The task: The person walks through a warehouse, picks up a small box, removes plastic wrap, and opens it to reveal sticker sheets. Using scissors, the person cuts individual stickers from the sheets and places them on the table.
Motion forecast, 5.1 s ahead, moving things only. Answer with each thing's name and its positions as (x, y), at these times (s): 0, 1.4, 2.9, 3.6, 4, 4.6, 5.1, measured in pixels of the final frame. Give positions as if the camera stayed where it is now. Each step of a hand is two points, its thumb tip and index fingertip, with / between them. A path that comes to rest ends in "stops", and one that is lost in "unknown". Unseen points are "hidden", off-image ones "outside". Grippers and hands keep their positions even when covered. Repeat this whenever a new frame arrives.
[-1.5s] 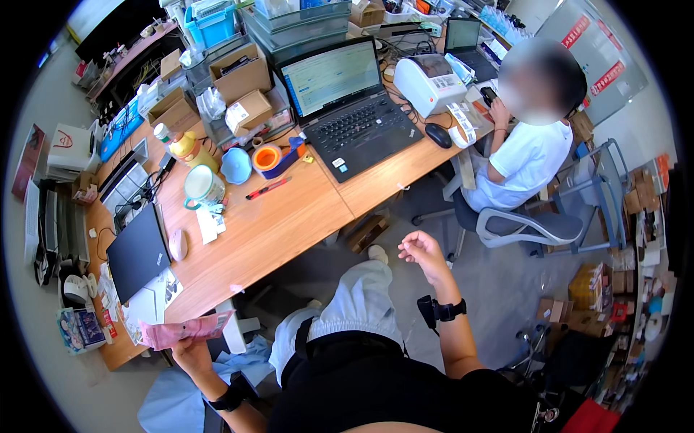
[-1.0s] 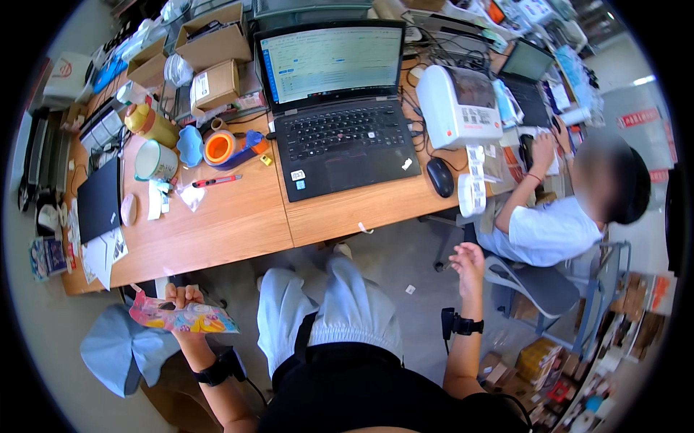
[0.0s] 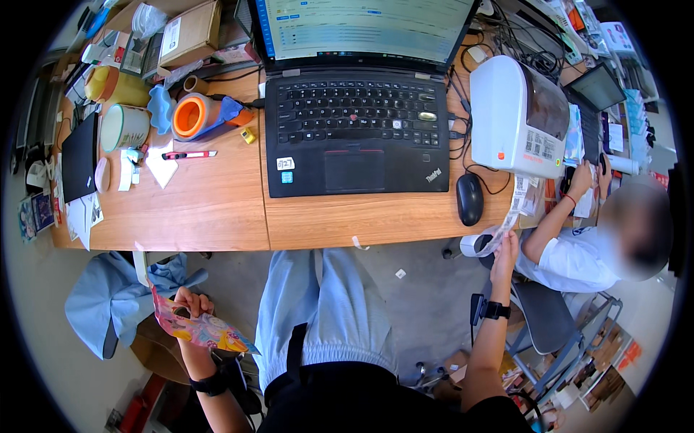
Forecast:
pink printed pouch: (198, 328) (207, 307) (494, 309) (469, 331) (457, 329) (450, 311) (430, 321)
strip of printed QR labels: (502, 227) (520, 308) (490, 410) (519, 408) (526, 345) (530, 306) (522, 286)
left hand: (178, 303)/(187, 302) (192, 286)/(196, 286) (490, 306)/(494, 298) (462, 330)/(474, 314) (450, 330)/(462, 306) (436, 307)/(443, 295) (415, 324)/(424, 301)
right hand: (507, 233)/(503, 230) (495, 318)/(498, 306) (449, 412)/(460, 396) (528, 369)/(541, 351) (482, 328)/(490, 310) (460, 335)/(462, 299) (508, 174)/(504, 176)

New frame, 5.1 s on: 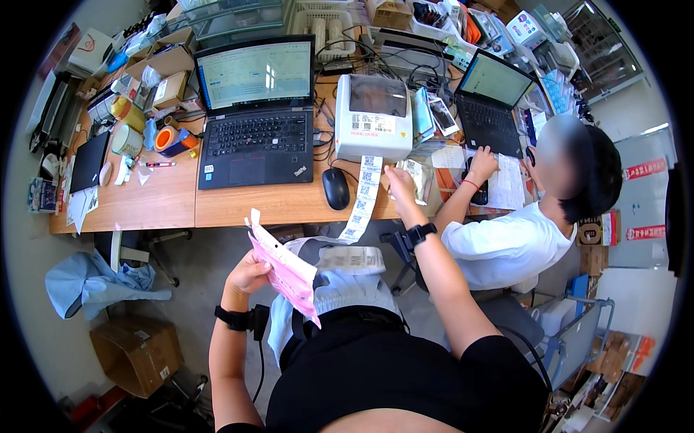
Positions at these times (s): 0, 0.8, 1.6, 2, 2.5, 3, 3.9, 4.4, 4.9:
pink printed pouch: (285, 271) (273, 277) (259, 267) (251, 267) (238, 255) (321, 308) (459, 430) outside (544, 416)
strip of printed QR labels: (356, 225) (359, 228) (354, 227) (334, 226) (323, 222) (382, 387) outside outside outside
left hand: (267, 265)/(279, 252) (255, 276)/(264, 262) (245, 265)/(254, 251) (236, 266)/(246, 253) (224, 250)/(238, 242) (321, 298)/(334, 295) (471, 426)/(467, 425) outside (548, 414)/(547, 412)
right hand: (384, 169)/(384, 174) (373, 156)/(376, 164) (370, 153)/(372, 160) (369, 152)/(371, 158) (418, 184)/(421, 175) (430, 413)/(439, 410) outside outside outside

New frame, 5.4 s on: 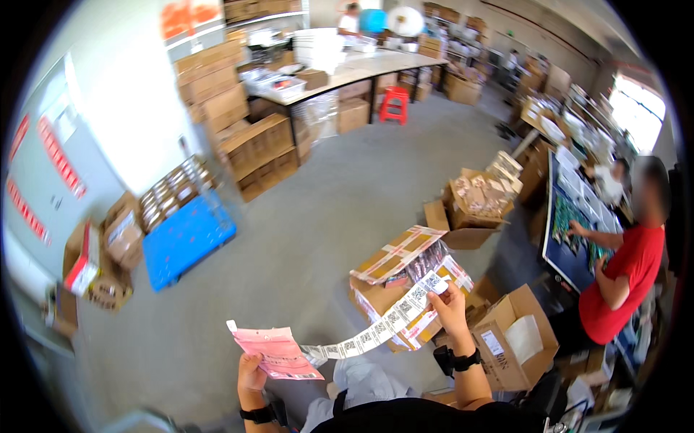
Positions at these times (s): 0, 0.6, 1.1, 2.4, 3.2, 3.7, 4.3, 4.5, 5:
pink printed pouch: (275, 353) (274, 168) (360, 112) (447, 78) (469, 73) (478, 69) (496, 72) (500, 74) (523, 84)
strip of printed QR labels: (371, 337) (350, 174) (399, 131) (467, 86) (486, 80) (492, 76) (508, 80) (511, 81) (529, 91)
left hand: (258, 355)/(263, 340) (267, 161)/(273, 161) (356, 106)/(360, 109) (444, 75)/(446, 76) (468, 70)/(469, 72) (477, 67)/(477, 69) (495, 70)/(496, 72) (500, 71)/(500, 73) (523, 83)/(523, 84)
right hand: (429, 294)/(431, 287) (399, 155)/(401, 155) (440, 134)/(442, 136) (487, 86)/(487, 87) (501, 81)/(501, 82) (506, 77)/(506, 77) (520, 84)/(521, 85) (524, 86)/(524, 86) (536, 93)/(536, 94)

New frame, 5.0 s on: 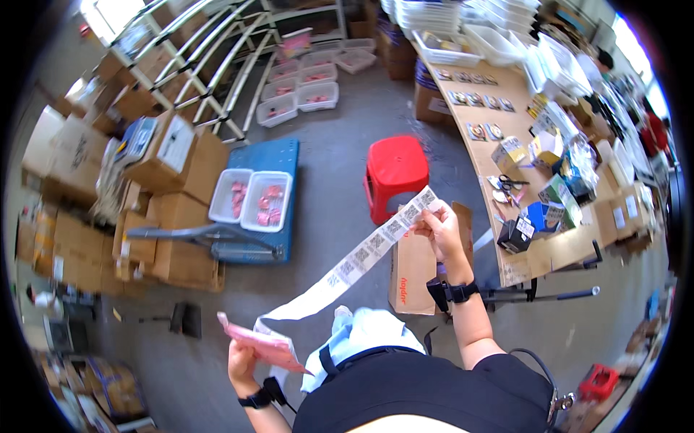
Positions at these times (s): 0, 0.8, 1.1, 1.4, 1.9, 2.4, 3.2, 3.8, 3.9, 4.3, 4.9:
pink printed pouch: (264, 344) (243, 111) (262, 76) (269, 59) (281, 63) (301, 97) (306, 82) (319, 51) (321, 47) (317, 25) hidden
strip of printed QR labels: (336, 280) (290, 82) (293, 54) (300, 44) (307, 58) (316, 97) (308, 104) stops
left hand: (251, 345)/(256, 336) (238, 107)/(249, 105) (250, 74)/(256, 75) (261, 59)/(264, 59) (275, 63)/(277, 64) (296, 96)/(298, 98) (299, 83)/(302, 84) (287, 87)/(287, 90) (295, 83)/(296, 85) (308, 72)/(309, 75) (319, 75)/(321, 77)
right hand: (425, 209)/(422, 207) (373, 61)/(374, 59) (347, 39)/(352, 38) (337, 33)/(340, 32) (331, 51)/(332, 51) (331, 92)/(333, 93) (310, 78)/(309, 82) (322, 49)/(323, 51) (324, 45)/(326, 47) (320, 27)/(319, 28) (312, 28)/(310, 27)

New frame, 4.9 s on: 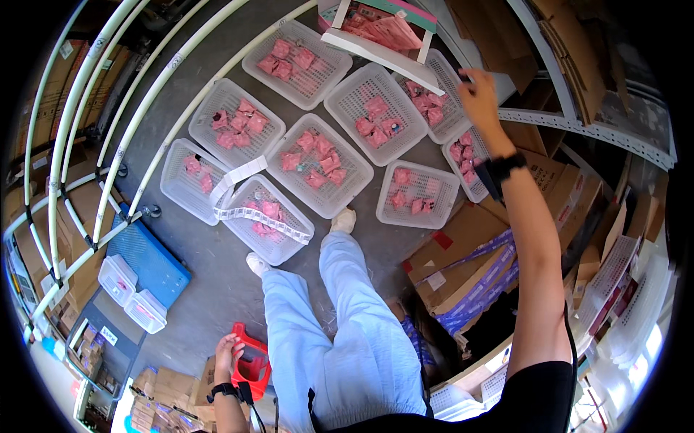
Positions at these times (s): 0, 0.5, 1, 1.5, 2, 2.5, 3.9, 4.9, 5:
left hand: (230, 340)/(233, 335) (186, 314)/(189, 309) (152, 298)/(154, 299) (289, 358)/(292, 356) (322, 418)/(326, 419) (311, 422)/(313, 423) outside outside outside
right hand: (461, 86)/(463, 73) (444, 310)/(450, 302) outside outside outside outside outside outside outside

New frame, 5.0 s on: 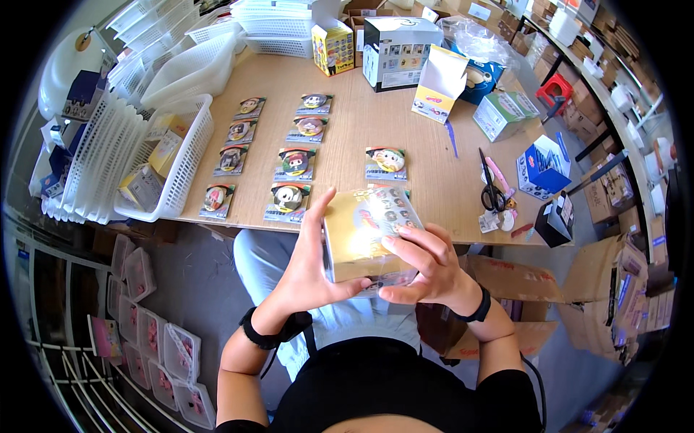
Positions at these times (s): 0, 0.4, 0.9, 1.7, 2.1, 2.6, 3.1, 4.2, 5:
small yellow plastic-wrapped box: (371, 237) (345, 245) (340, 231) (332, 262) (329, 241) (319, 240) (318, 223) (326, 222) (322, 215)
left hand: (364, 284)/(331, 195) (343, 267)/(323, 201) (333, 250)/(310, 195) (318, 257)/(314, 231) (304, 235)/(303, 215) (303, 240)/(296, 215) (328, 279)/(322, 268) (334, 277)/(324, 276) (337, 275)/(319, 270)
right hand: (382, 281)/(374, 293) (480, 198)/(485, 188) (490, 196)/(496, 185) (336, 247)/(338, 236) (340, 280)/(340, 271) (332, 280)/(329, 274) (334, 276)/(334, 267) (336, 275)/(339, 272) (342, 266)/(345, 256)

